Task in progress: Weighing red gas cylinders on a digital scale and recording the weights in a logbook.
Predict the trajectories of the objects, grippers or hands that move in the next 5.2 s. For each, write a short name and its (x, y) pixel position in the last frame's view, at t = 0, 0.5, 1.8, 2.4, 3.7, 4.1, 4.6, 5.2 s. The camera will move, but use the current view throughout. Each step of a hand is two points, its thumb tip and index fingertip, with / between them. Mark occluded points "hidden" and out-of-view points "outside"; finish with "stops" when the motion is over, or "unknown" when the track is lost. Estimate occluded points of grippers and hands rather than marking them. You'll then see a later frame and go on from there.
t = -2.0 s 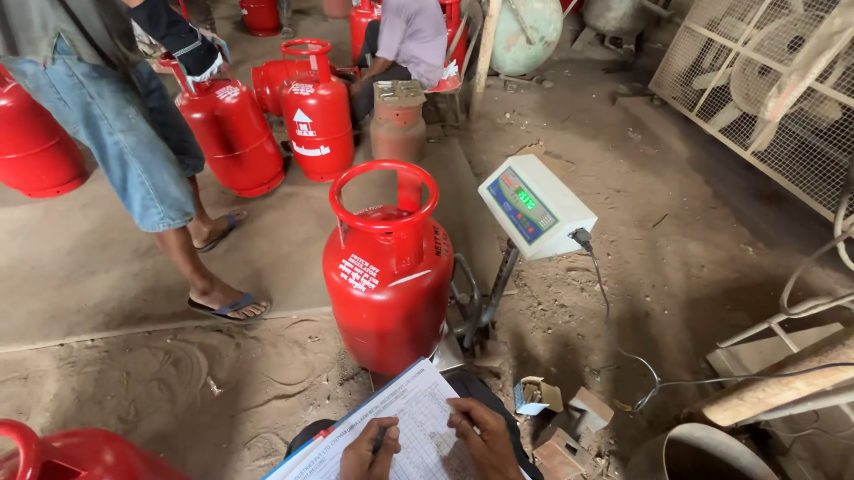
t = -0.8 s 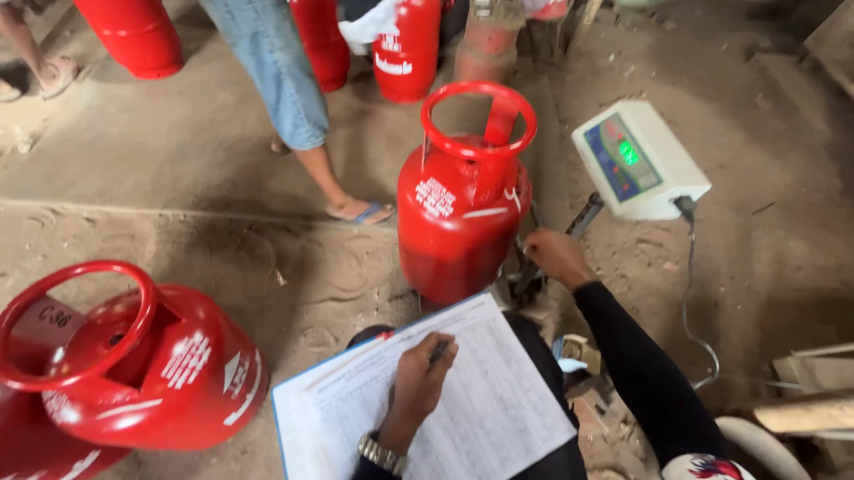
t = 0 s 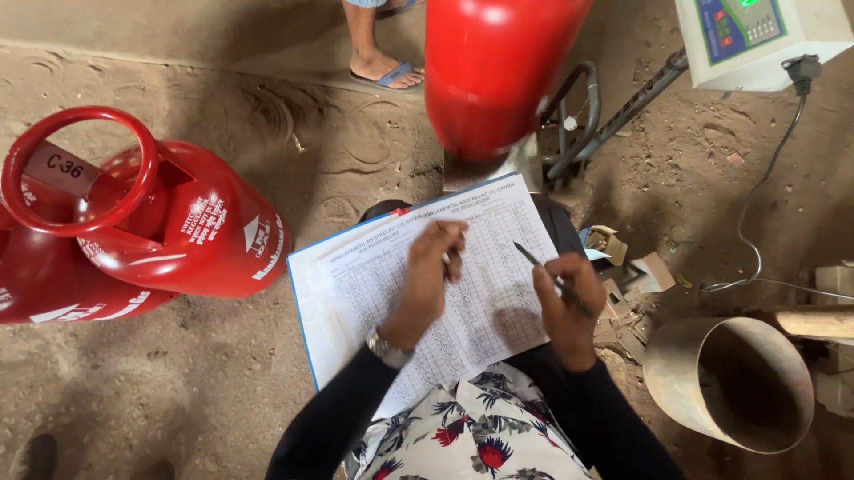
black pen: (550, 276) (534, 255) (548, 257) (456, 221) (509, 239) (516, 247) (517, 243) (514, 239)
logbook with blue cover: (424, 293) (420, 285) (417, 290) (420, 295) (420, 266) (431, 272) (430, 270) (436, 274)
small white chalk piece: (446, 257) (440, 240) (435, 239) hidden hidden hidden hidden hidden
red gas cylinder: (184, 220) (184, 220) (184, 220) (184, 220) (479, 82) (512, 101) stops
left hand: (450, 231)/(466, 235) (466, 227)/(464, 224) (466, 229)/(462, 222) (477, 223)/(493, 217) outside (545, 2)/outside (549, 9)/outside (564, 8)/outside
right hand: (541, 265)/(546, 275) (518, 243)/(519, 248) (536, 245)/(532, 254) (484, 245)/(485, 241) (494, 233)/(496, 226) stops

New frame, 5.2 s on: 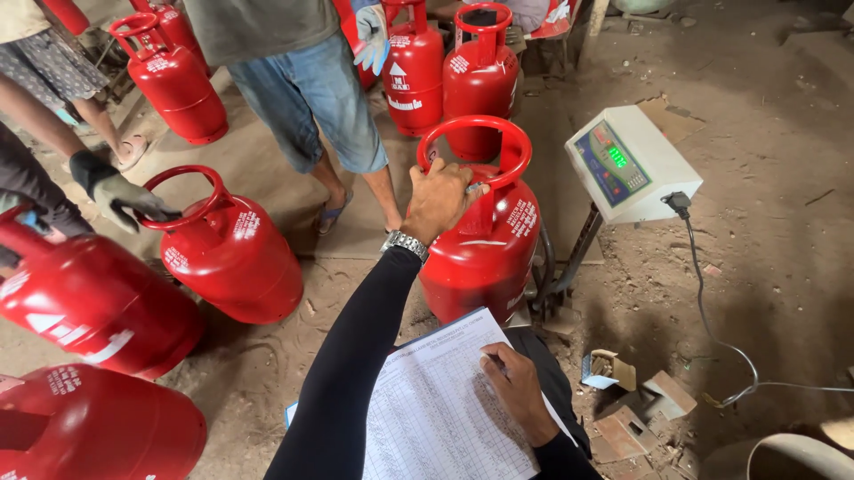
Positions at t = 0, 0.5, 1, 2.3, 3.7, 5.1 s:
black pen: (498, 363) (494, 364) (417, 357) (419, 361) (527, 463) outside
logbook with blue cover: (434, 407) (423, 406) (427, 387) (409, 397) (409, 423) (406, 418)
red gas cylinder: (479, 247) (453, 239) stops
left hand: (486, 190)/(465, 184) (434, 310)/(446, 320) (432, 350)/(442, 357) (434, 355)/(437, 366) (438, 430)/(446, 429) (343, 426)/(327, 397)
right hand: (482, 360)/(482, 357) (483, 356)/(478, 347) (497, 350)/(494, 338) (494, 231)/(496, 230) (511, 455)/(532, 414) outside

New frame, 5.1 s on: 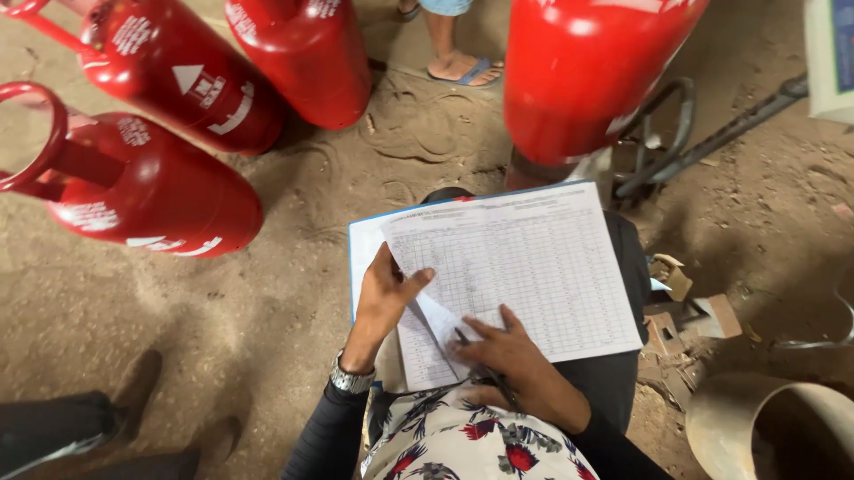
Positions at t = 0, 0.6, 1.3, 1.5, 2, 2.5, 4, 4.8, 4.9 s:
black pen: (483, 363) (507, 300) (507, 301) (510, 302) (512, 301) (517, 300) (565, 241) stops
logbook with blue cover: (494, 283) (495, 280) (494, 279) (494, 280) (494, 278) (497, 281) (484, 233) (488, 258) (490, 257)
red gas cylinder: (304, 56) (304, 56) (304, 56) (304, 56) (304, 56) (304, 56) (572, 37) (603, 84) (601, 83)
left hand: (424, 270)/(410, 235) (409, 280)/(400, 251) (411, 282)/(401, 255) (411, 282)/(401, 254) (410, 282)/(401, 256) (410, 269)/(369, 231) outside outside outside
right hand: (467, 390)/(457, 349) (484, 284)/(486, 282) (488, 284)/(489, 290) (491, 283)/(491, 288) (491, 283)/(491, 292) (494, 280)/(496, 285) (553, 234)/(556, 230) stops

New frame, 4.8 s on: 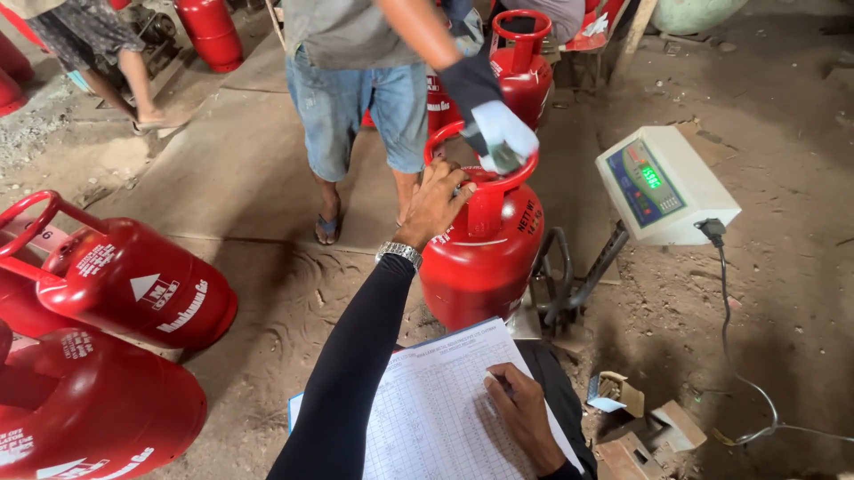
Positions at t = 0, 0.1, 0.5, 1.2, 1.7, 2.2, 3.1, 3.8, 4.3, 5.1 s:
black pen: (502, 383) (501, 383) (501, 382) (401, 374) (411, 389) (418, 386) (417, 372) (457, 455) outside (482, 431)
logbook with blue cover: (434, 411) (435, 410) (437, 413) (422, 405) (451, 397) (429, 394) (423, 432) (415, 429) (426, 426) (425, 421)
small white chalk piece: hidden hidden hidden hidden (523, 322) (506, 227) hidden (365, 433) hidden hidden
red gas cylinder: (482, 253) (480, 253) (481, 254) (463, 251) (463, 251) (463, 251) (463, 251) hidden hidden hidden
left hand: (473, 189)/(464, 180) (472, 187)/(464, 175) (453, 190)/(444, 162) (417, 360)/(434, 365) (426, 372)/(442, 377) (431, 370)/(446, 376) (431, 362)/(448, 364) (386, 426)/(386, 414) (339, 446)/(326, 421) (435, 392)/(422, 346)
right hand: (488, 379)/(489, 375) (488, 380)/(489, 375) (490, 377)/(488, 364) (488, 382)/(483, 367) (524, 330)/(523, 317) (510, 228)/(510, 225) (503, 334)/(503, 329) (442, 450)/(447, 440) outside/(426, 454) (449, 415)/(448, 409)

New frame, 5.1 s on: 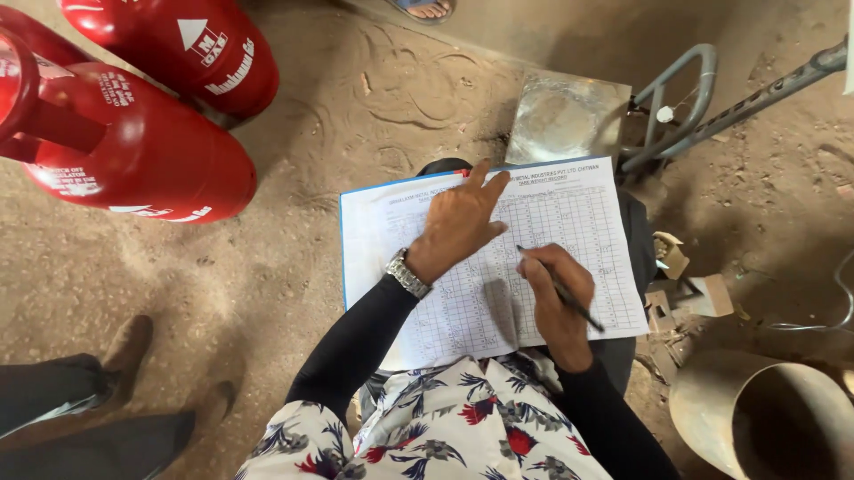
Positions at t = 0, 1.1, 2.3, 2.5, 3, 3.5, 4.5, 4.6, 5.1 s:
black pen: (562, 289) (538, 268) (578, 255) (561, 255) (576, 265) (579, 263) (518, 242) (510, 219) (493, 193)
logbook with blue cover: (491, 260) (491, 252) (463, 223) (476, 217) (485, 223) (494, 230) (483, 223) (501, 220) (498, 217)
red gas cylinder: (187, 48) (187, 48) (187, 48) (577, 32) (639, 52) (636, 62) (619, 52) stops
left hand: (506, 229)/(505, 174) (498, 229)/(496, 166) (517, 54)/outside outside outside outside (522, 216)/(545, 216) (525, 215)/(544, 215) (512, 192)/(518, 196)
right hand: (528, 265)/(525, 256) (514, 249)/(514, 255) (560, 232)/(559, 245) (555, 238)/(558, 250) (552, 243)/(552, 252) (553, 244)/(555, 250) (537, 259)/(554, 245) (544, 256)/(556, 248) (697, 152)/(691, 152)

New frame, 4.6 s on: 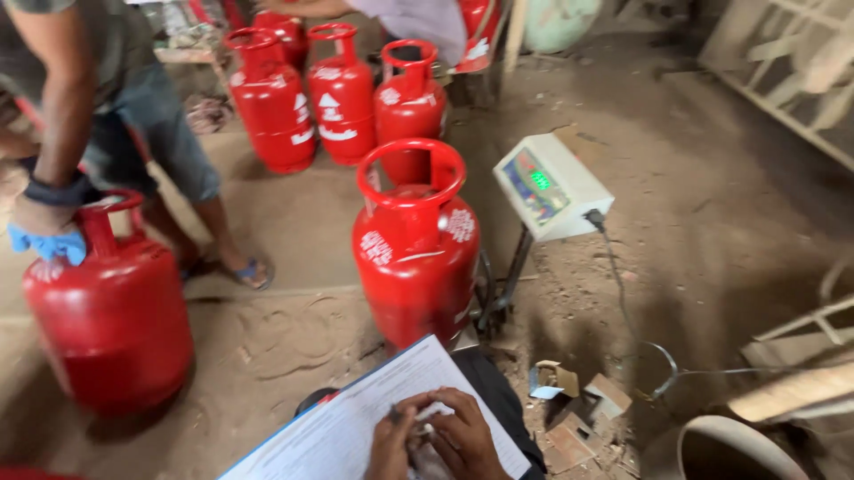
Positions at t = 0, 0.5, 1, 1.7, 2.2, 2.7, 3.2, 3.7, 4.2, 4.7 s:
black pen: (400, 419) (377, 403) (376, 407) (401, 440) (472, 463) outside outside outside outside outside
logbook with blue cover: (387, 424) (389, 423) (377, 429) (374, 476) (376, 463) (374, 456) (376, 450) (375, 447) (377, 449) (374, 460)
small white chalk piece: hidden (475, 308) (451, 246) (419, 338) (390, 422) hidden hidden hidden hidden (360, 461)
left hand: (410, 409)/(427, 400) (390, 395)/(398, 396) (390, 399)/(397, 405) (379, 413)/(408, 398) (402, 422)/(410, 418) outside/(380, 431) outside/(373, 435) outside/(371, 433) outside/(375, 436) (384, 458)/(385, 440)
right hand: (429, 437)/(433, 425) (479, 311)/(478, 312) (454, 249)/(456, 247) (409, 433)/(404, 422) (448, 453)/(459, 450) outside outside outside outside (422, 475)/(420, 470)

